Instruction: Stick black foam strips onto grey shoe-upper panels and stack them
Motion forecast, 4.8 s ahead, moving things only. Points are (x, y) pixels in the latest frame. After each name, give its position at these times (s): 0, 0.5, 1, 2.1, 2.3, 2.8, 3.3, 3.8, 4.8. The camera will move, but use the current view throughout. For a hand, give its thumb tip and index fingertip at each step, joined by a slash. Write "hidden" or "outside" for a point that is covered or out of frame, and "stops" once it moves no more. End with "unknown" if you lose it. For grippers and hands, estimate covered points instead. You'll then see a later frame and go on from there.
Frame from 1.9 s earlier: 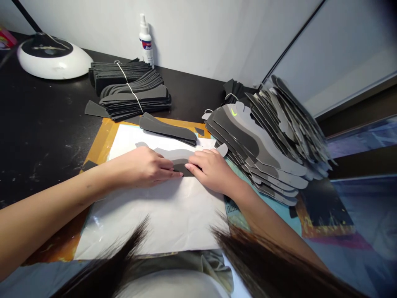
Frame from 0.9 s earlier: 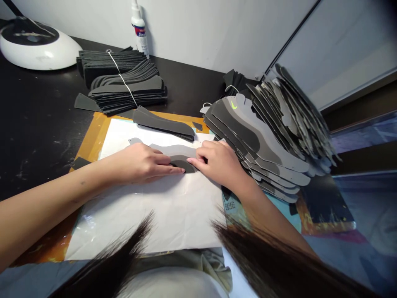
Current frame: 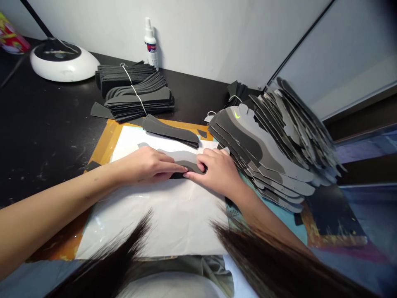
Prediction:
grey shoe-upper panel with black strip attached: (183, 161) (174, 162) (171, 164) (191, 136) (176, 142) (184, 145) (176, 154) (173, 155) (170, 160)
left hand: (172, 169)/(186, 169) (159, 139)/(168, 142) (154, 138)/(165, 140) (161, 150)/(171, 138) (188, 186)/(180, 176) (181, 170)/(177, 175) (145, 140)/(128, 153) (121, 126)/(114, 144) (125, 114)/(128, 121)
right hand: (186, 174)/(205, 172) (187, 167)/(194, 167) (182, 176)/(181, 158) (203, 148)/(208, 137) (194, 152)/(197, 147) (193, 157)/(195, 151) (186, 163)/(186, 159) (185, 165)/(186, 162) (184, 168)/(184, 165)

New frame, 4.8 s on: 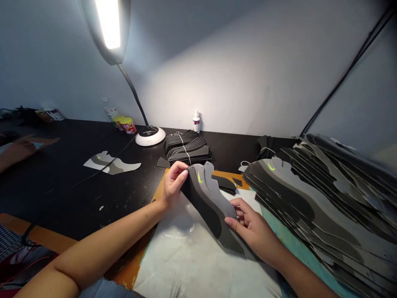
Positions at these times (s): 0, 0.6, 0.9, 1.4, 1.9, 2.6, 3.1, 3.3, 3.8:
grey shoe-upper panel with black strip attached: (212, 205) (213, 205) (210, 200) (211, 185) (213, 179) (302, 194) (294, 192) (293, 195) (292, 202)
left hand: (188, 170)/(186, 173) (188, 168)/(186, 174) (186, 164)/(185, 172) (194, 170)/(200, 184) unknown
right hand: (225, 215)/(224, 212) (224, 215)/(224, 214) (229, 210)/(228, 202) (238, 199)/(236, 200) (238, 201)/(239, 188) (344, 250)/(345, 228) (319, 255)/(329, 214) (327, 261)/(329, 213) (297, 252)/(321, 216)

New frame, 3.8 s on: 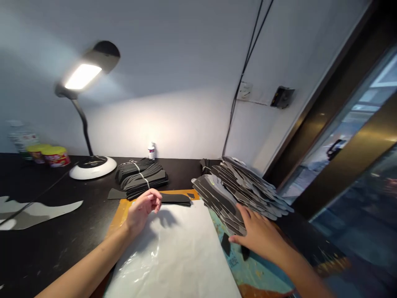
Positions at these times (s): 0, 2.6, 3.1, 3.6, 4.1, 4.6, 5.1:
grey shoe-upper panel: (28, 213) (28, 213) (28, 213) (6, 213) (63, 202) (163, 239) (162, 253)
small stack of black foam strips: (172, 199) (172, 199) (172, 199) (172, 199) (172, 199) (172, 199) (163, 200)

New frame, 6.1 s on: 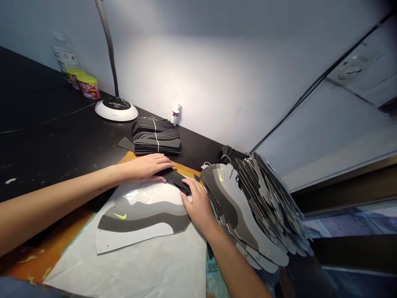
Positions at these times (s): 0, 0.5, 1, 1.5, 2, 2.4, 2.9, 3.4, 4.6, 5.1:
small stack of black foam strips: (174, 177) (173, 179) (174, 178) (181, 189) (176, 184) (175, 183) (178, 188) (180, 192) (178, 187) (171, 174)
left hand: (165, 181)/(175, 167) (166, 181)/(167, 172) (164, 176)/(170, 170) (174, 193)/(172, 200) (174, 180)/(168, 202) (171, 173)/(165, 199) (174, 198)/(184, 183) (173, 195)/(173, 190) (160, 184)/(169, 187) (162, 175)/(166, 167)
right hand: (183, 193)/(181, 181) (182, 192)/(185, 175) (184, 188)/(185, 176) (198, 184)/(192, 177) (193, 187)/(190, 176) (191, 187)/(190, 173) (206, 182)/(197, 185) (211, 179)/(199, 194) (195, 187)/(193, 186) (171, 213)/(163, 213)

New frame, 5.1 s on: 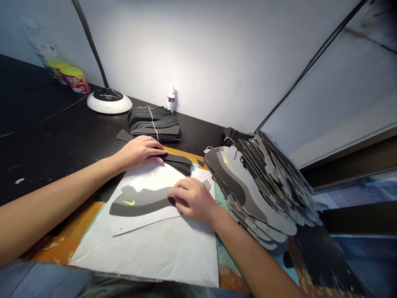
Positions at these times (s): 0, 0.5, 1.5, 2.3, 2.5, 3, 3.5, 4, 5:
grey shoe-upper panel: (155, 203) (152, 203) (153, 202) (164, 189) (168, 188) (177, 195) (171, 193) (169, 181) (169, 183)
single black foam strip: (176, 200) (176, 203) (169, 203) (203, 176) (216, 164) (223, 155) (173, 178) (166, 187) (160, 193)
left hand: (164, 162)/(168, 155) (164, 156)/(170, 147) (136, 211)/(142, 195) (150, 187)/(154, 178) (151, 184)/(156, 177) (166, 187)/(172, 183) (160, 177)/(163, 177) (160, 166)/(165, 176) (143, 188)/(139, 189)
right hand: (178, 197)/(169, 198) (166, 210)/(165, 199) (172, 197)/(178, 201) (207, 167)/(204, 171) (215, 160)/(215, 165) (222, 155)/(224, 159) (185, 180)/(181, 183) (177, 183)/(173, 188) (172, 187)/(178, 190)

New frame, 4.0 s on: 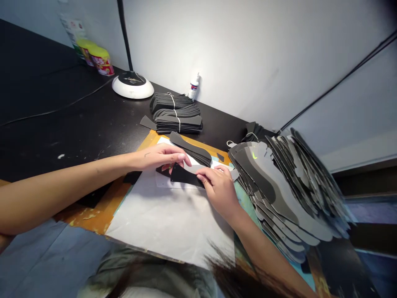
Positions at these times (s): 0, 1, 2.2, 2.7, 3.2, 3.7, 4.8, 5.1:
single black foam strip: (189, 177) (182, 182) stops
left hand: (187, 156)/(189, 166) (167, 175)/(163, 176) (166, 176)/(165, 177) (166, 175)/(164, 177) (167, 177)/(165, 177) (167, 178)/(165, 178) (167, 179)/(166, 177) (168, 167)/(167, 168)

